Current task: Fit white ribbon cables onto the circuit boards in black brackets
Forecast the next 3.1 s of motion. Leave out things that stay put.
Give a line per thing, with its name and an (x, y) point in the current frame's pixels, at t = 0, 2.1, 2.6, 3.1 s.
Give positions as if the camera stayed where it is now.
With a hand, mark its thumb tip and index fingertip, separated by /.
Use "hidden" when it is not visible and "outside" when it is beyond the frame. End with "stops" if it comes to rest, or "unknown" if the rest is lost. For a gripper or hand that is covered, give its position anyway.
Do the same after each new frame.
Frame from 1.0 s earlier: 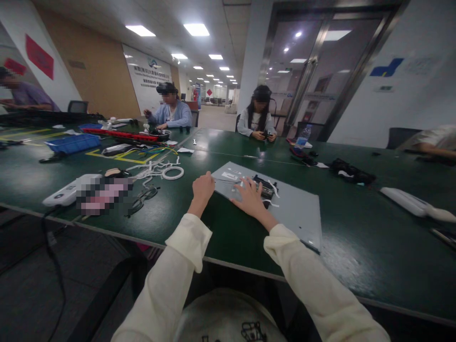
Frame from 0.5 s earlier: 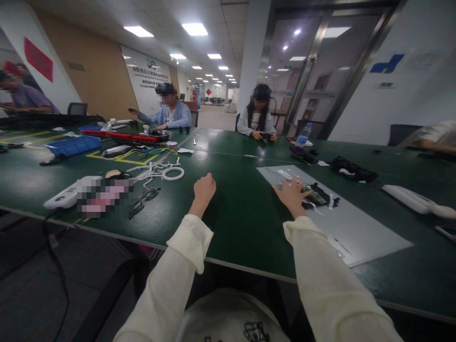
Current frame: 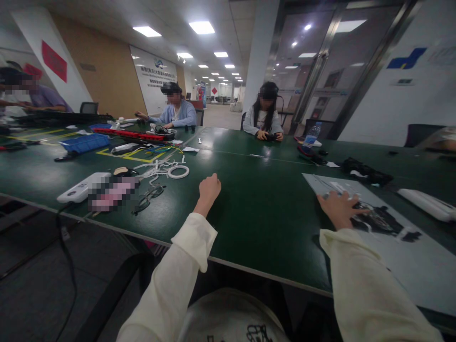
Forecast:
gray flat display panel: (370, 230) (390, 237) stops
circuit board in black bracket: (378, 220) hidden hidden (356, 183)
white tape strip: (292, 175) (292, 175) (307, 171) (324, 165)

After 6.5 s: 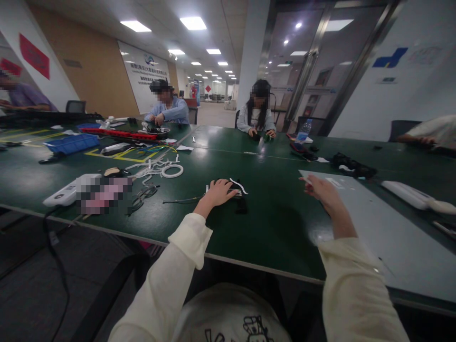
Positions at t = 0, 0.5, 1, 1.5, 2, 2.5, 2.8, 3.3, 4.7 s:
gray flat display panel: (372, 224) (372, 224) (372, 224) (372, 224) (372, 224) (372, 224) (372, 224) (372, 224) (308, 203)
circuit board in black bracket: (231, 194) (234, 193) (236, 194) (234, 195) (233, 195) (234, 195) (234, 195) (234, 192) (235, 179)
white tape strip: hidden hidden (240, 187) (226, 185) (218, 191) (217, 191) (217, 190) (218, 193) (215, 187)
left hand: (237, 191)/(235, 185) (239, 182)/(237, 185) (237, 182)/(235, 188) (229, 180)/(229, 183) (230, 179)/(231, 181) (232, 179)/(233, 183) (232, 180)/(233, 183) (236, 189)/(234, 179) (236, 188)/(232, 173)
right hand: (307, 177)/(302, 180) (239, 185)/(240, 168) (240, 187)/(239, 191) (231, 188)/(230, 194) (226, 194)/(229, 204) (226, 192)/(229, 198) (227, 193)/(228, 197) (257, 178)/(259, 177) (261, 197)/(256, 191)

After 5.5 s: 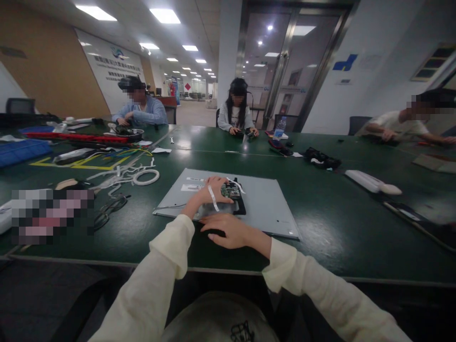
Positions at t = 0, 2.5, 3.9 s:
white tape strip: (213, 198) (190, 192) (227, 194)
left hand: (232, 204)/(228, 185) (203, 186)/(204, 186) (231, 186)/(232, 184)
right hand: (210, 239)/(200, 234) (233, 202)/(235, 178) (244, 195)/(239, 185)

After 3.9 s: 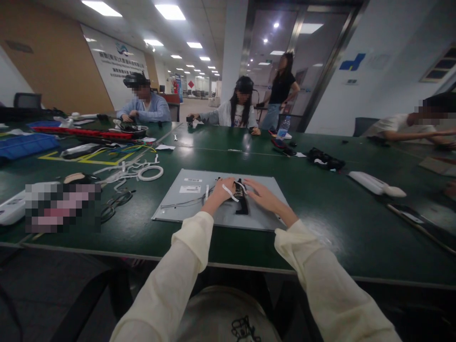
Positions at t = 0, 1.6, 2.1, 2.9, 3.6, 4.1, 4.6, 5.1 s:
white tape strip: (229, 192) (229, 191) (201, 181) (193, 200) (189, 200) stops
left hand: (233, 184)/(235, 182) (233, 186)/(235, 185) (209, 175)/(210, 173) (203, 207)/(204, 193) (196, 203)/(201, 195) (191, 199)/(199, 197) stops
right hand: (247, 193)/(241, 183) (250, 201)/(244, 197) (247, 199)/(239, 193) (234, 209)/(226, 199) (209, 199)/(206, 200) (209, 188)/(207, 187) (205, 197)/(204, 194) (202, 202)/(201, 200)

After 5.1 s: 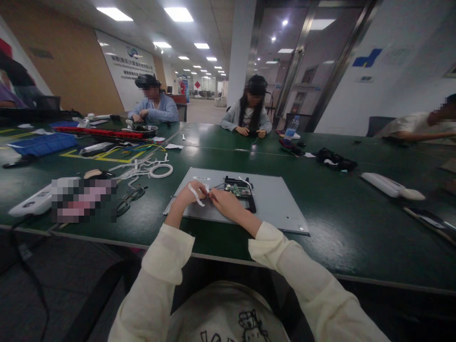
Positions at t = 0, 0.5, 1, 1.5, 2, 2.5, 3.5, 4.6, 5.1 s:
white tape strip: (196, 195) (198, 195) (201, 196) (196, 194) (195, 194) (202, 192) (251, 196) (250, 201) (251, 202)
left hand: (203, 196)/(205, 197) (204, 191)/(209, 191) (208, 189)/(208, 189) (208, 192)/(207, 189) (207, 193)/(207, 190) (211, 176)/(213, 177) (248, 194)/(245, 202) (245, 200)/(243, 203) (246, 202)/(243, 204)
right hand: (212, 199)/(210, 197) (212, 203)/(210, 201) (211, 208)/(212, 209) (214, 207)/(214, 208) (215, 208)/(213, 208) (214, 195)/(212, 198) (256, 194)/(260, 203) (255, 199)/(258, 207) (255, 200)/(259, 207)

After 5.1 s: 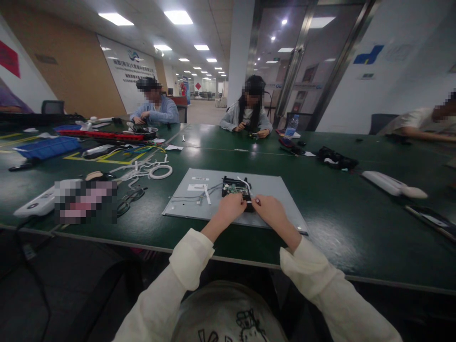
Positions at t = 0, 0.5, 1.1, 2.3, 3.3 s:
gray flat display panel: (234, 198) (234, 198) (234, 198) (293, 188) (343, 201)
circuit board in black bracket: (237, 190) (237, 190) (237, 190) (288, 178) (343, 192)
left hand: (244, 202)/(241, 204) (242, 203)/(238, 205) (232, 198)/(232, 200) (208, 178)/(206, 185) (210, 181)/(209, 187)
right hand: (253, 200)/(257, 207) (255, 202)/(261, 200) (241, 217)/(237, 199) (266, 186)/(272, 182) (311, 188)/(321, 190)

